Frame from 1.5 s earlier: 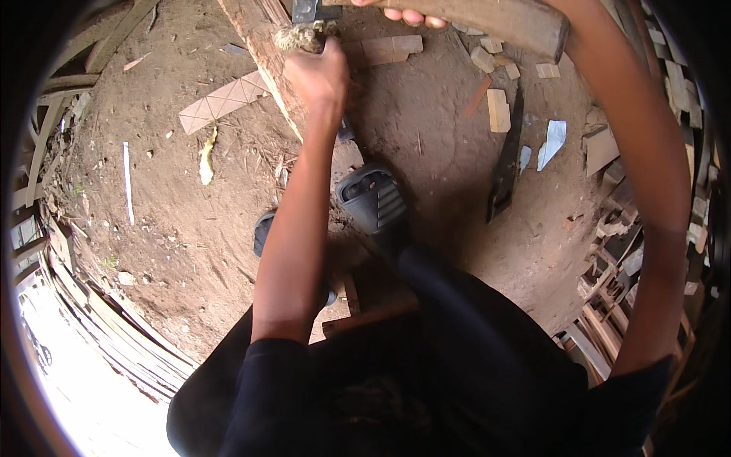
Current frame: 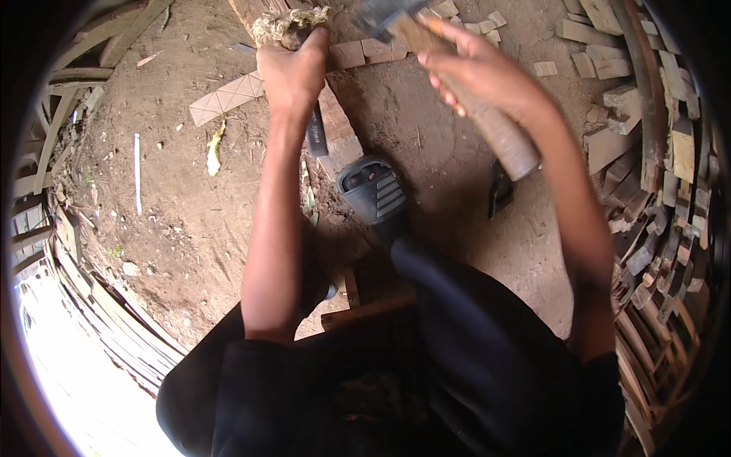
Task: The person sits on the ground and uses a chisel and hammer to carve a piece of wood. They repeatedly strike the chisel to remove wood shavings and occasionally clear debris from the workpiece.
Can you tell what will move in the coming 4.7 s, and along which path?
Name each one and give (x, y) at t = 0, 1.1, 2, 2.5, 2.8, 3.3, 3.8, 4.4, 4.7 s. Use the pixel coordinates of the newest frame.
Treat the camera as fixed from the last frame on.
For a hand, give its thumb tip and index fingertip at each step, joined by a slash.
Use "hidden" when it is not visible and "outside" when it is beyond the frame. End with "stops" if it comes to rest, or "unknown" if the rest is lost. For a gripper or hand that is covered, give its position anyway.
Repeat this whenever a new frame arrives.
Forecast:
hammer with wooden handle: (445, 69) (440, 178) (442, 177) (448, 175) (464, 77) outside outside outside outside
chisel with frayed handle top: (303, 80) (184, 139) (288, 73) stops
left hand: (320, 32)/(316, 49) (209, 53)/(193, 96) (304, 35)/(303, 42) (296, 37)/(297, 44) (300, 40)/(299, 35) (293, 35)/(298, 43) (286, 31)/(289, 46) (289, 33)/(290, 42) (290, 31)/(294, 36)
right hand: (416, 70)/(416, 40) (436, 190)/(419, 186) (434, 194)/(419, 192) (435, 186)/(430, 184) (443, 104)/(446, 84) (328, 7)/outside (345, 7)/outside (334, 11)/outside outside

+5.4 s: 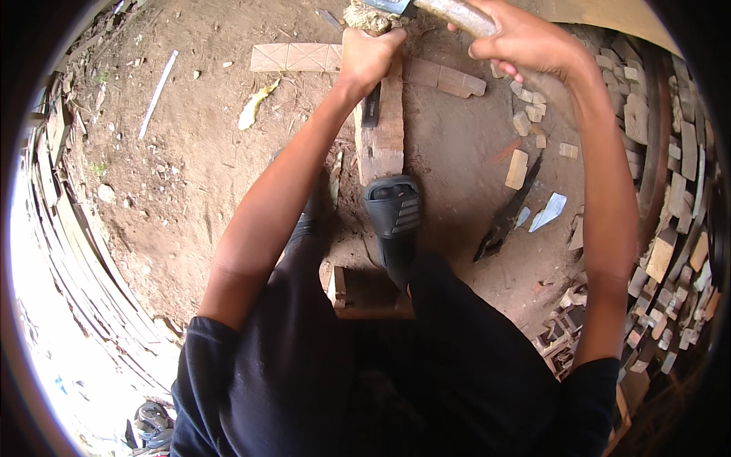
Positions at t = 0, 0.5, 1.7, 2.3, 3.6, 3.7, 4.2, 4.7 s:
hammer with wooden handle: (463, 16) (559, 35) (521, 19) (508, 16) (473, 44) (453, 49) (451, 70) (462, 104)
left hand: (396, 30)/(396, 28) (400, 28)/(398, 39) (392, 31)/(387, 45) (395, 32)/(392, 44) (388, 31)/(386, 47) (385, 31)/(384, 47) (390, 52)/(339, 41) (391, 52)/(340, 36)
right hand: (471, 42)/(453, 19) outside outside outside outside (425, 22)/outside (434, 45)/(425, 12) (453, 85)/(452, 57)

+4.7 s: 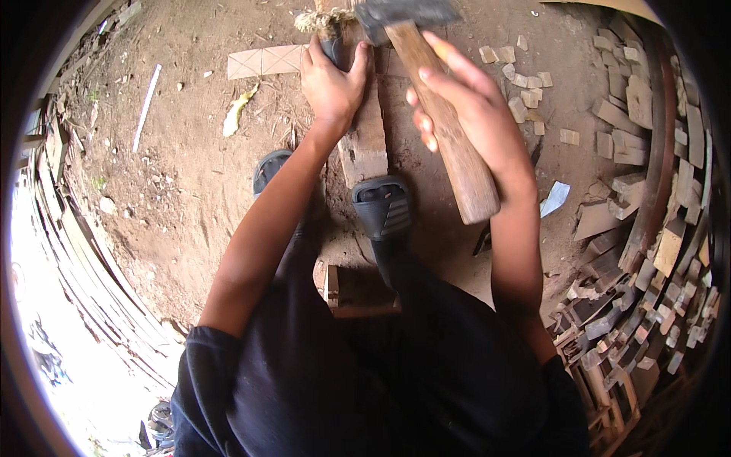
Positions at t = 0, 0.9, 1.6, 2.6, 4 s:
hammer with wooden handle: (436, 97) (445, 201) (482, 172) (457, 18) (458, 9)
chisel with frayed handle top: (336, 59) (326, 65) (350, 59) (352, 59) (348, 64)
left hand: (367, 48)/(315, 37) (348, 51)/(312, 42) (366, 51)/(336, 39) (368, 52)/(341, 39) (361, 56)/(330, 43)
right hand: (420, 78)/(425, 47) (441, 203)/(423, 191) (470, 190)/(476, 179) (415, 18)/outside outside

